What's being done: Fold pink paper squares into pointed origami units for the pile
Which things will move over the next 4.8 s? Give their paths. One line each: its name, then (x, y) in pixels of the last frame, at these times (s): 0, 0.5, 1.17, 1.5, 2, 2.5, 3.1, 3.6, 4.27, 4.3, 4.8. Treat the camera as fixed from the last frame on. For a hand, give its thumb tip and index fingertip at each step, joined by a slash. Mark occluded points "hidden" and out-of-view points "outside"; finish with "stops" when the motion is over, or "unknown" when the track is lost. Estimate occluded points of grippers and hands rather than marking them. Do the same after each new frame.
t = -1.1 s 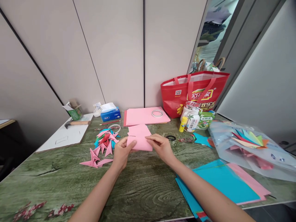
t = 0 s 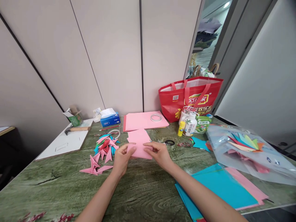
pink paper square: (140, 150) (141, 152) (141, 151) (141, 151) (141, 151) (143, 153) (143, 153) (144, 153) (144, 156) stops
left hand: (136, 149)/(135, 145) (136, 148)/(136, 145) (136, 148)/(137, 144) (136, 148)/(136, 144) (136, 148)/(136, 145) (138, 150)/(138, 146) (139, 152)/(138, 146) (139, 150)/(139, 146) (141, 154)/(140, 149) (141, 154)/(141, 148) (142, 154)/(144, 151)

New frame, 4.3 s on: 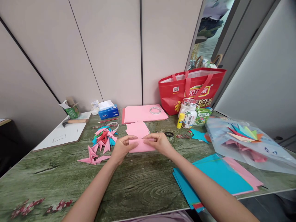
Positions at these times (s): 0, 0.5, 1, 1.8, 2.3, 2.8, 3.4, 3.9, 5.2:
pink paper square: (142, 146) (141, 147) (140, 143) (137, 140) (135, 138) (134, 138) (135, 137) (134, 137) (130, 131)
left hand: (139, 144)/(138, 139) (139, 144)/(141, 141) (137, 142)/(139, 138) (133, 139)/(134, 135) (130, 137)/(130, 133) (130, 136)/(131, 134) (133, 137)/(129, 130) (134, 138)/(133, 135) (125, 130)/(125, 125)
right hand: (144, 142)/(143, 141) (143, 143)/(143, 137) (142, 148)/(141, 141) (144, 140)/(145, 140) unknown

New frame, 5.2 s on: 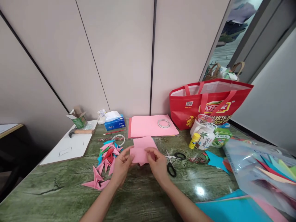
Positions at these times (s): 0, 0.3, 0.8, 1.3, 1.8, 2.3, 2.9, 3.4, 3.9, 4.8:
pink paper square: (140, 155) (128, 143) (120, 137) (129, 149) (147, 162) (144, 164) (146, 167) (145, 166) (145, 165) (150, 164)
left hand: (135, 155)/(134, 145) (123, 145)/(119, 130) (115, 140)/(118, 135) (123, 155)/(123, 144) (143, 169)/(140, 156) (142, 169)/(143, 161) (145, 174)/(145, 164) (143, 172)/(142, 161) (143, 172)/(143, 161) (144, 172)/(146, 162)
right hand: (149, 154)/(145, 151) (140, 142)/(136, 138) (125, 134)/(125, 131) (138, 150)/(150, 131) (159, 166)/(161, 149) (152, 170)/(151, 165) (150, 175)/(154, 169) (155, 172)/(159, 161) (158, 169)/(163, 161) (154, 172)/(155, 155)

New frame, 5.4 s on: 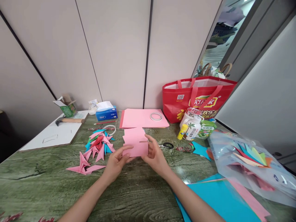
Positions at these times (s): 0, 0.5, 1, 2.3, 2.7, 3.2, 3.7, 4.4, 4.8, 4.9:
pink paper square: (136, 149) (139, 154) (134, 147) (129, 153) (134, 155) (132, 153) (135, 151) (134, 156) (134, 158) (134, 159)
left hand: (130, 155)/(133, 148) (134, 158)/(137, 150) (128, 153)/(125, 138) (130, 154)/(128, 140) (127, 155)/(130, 148) (127, 154)/(129, 147) (132, 158)/(133, 151) (131, 156)/(127, 142) (132, 157)/(132, 153) (133, 158)/(133, 155)
right hand: (141, 158)/(146, 137) (140, 160)/(146, 140) (146, 153)/(147, 143) (135, 159)/(136, 149) (142, 150)/(142, 150) (138, 162)/(138, 153) (140, 154)/(141, 155) (139, 155)/(138, 151) stops

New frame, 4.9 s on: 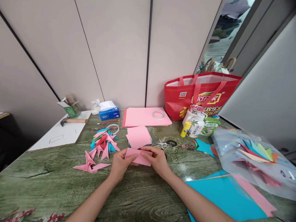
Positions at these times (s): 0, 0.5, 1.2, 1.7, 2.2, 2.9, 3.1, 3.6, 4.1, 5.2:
left hand: (138, 155)/(137, 152) (134, 151)/(137, 151) (134, 152)/(137, 149) (134, 152)/(136, 149) (134, 152)/(137, 150) (143, 160)/(142, 158) (142, 159)/(141, 157) (139, 156)/(138, 157) (138, 155)/(138, 149) (145, 161)/(147, 167)
right hand: (143, 154)/(141, 150) (143, 154)/(141, 152) (144, 153)/(142, 150) (144, 153)/(143, 151) (144, 153)/(142, 153) (145, 152)/(145, 154) stops

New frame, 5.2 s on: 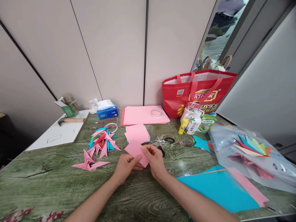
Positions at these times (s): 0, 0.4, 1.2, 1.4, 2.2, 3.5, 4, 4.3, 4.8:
pink paper square: (137, 153) (137, 152) (138, 150) (138, 150) (135, 177) (146, 149) (142, 148) (140, 147) (134, 150)
left hand: (143, 158)/(145, 164) (146, 160)/(147, 168) (141, 156)/(140, 165) (137, 153)/(133, 164) (140, 169)/(127, 170) (133, 152)/(136, 148) (141, 162)/(139, 146) (140, 159)/(138, 144) (138, 153)/(138, 155)
right hand: (143, 148)/(143, 150) (143, 148)/(143, 150) (144, 147)/(144, 149) (143, 148)/(142, 150) (140, 164)/(137, 164) (151, 141)/(152, 138) (147, 147)/(145, 135) (140, 155)/(138, 142) (139, 158)/(136, 146)

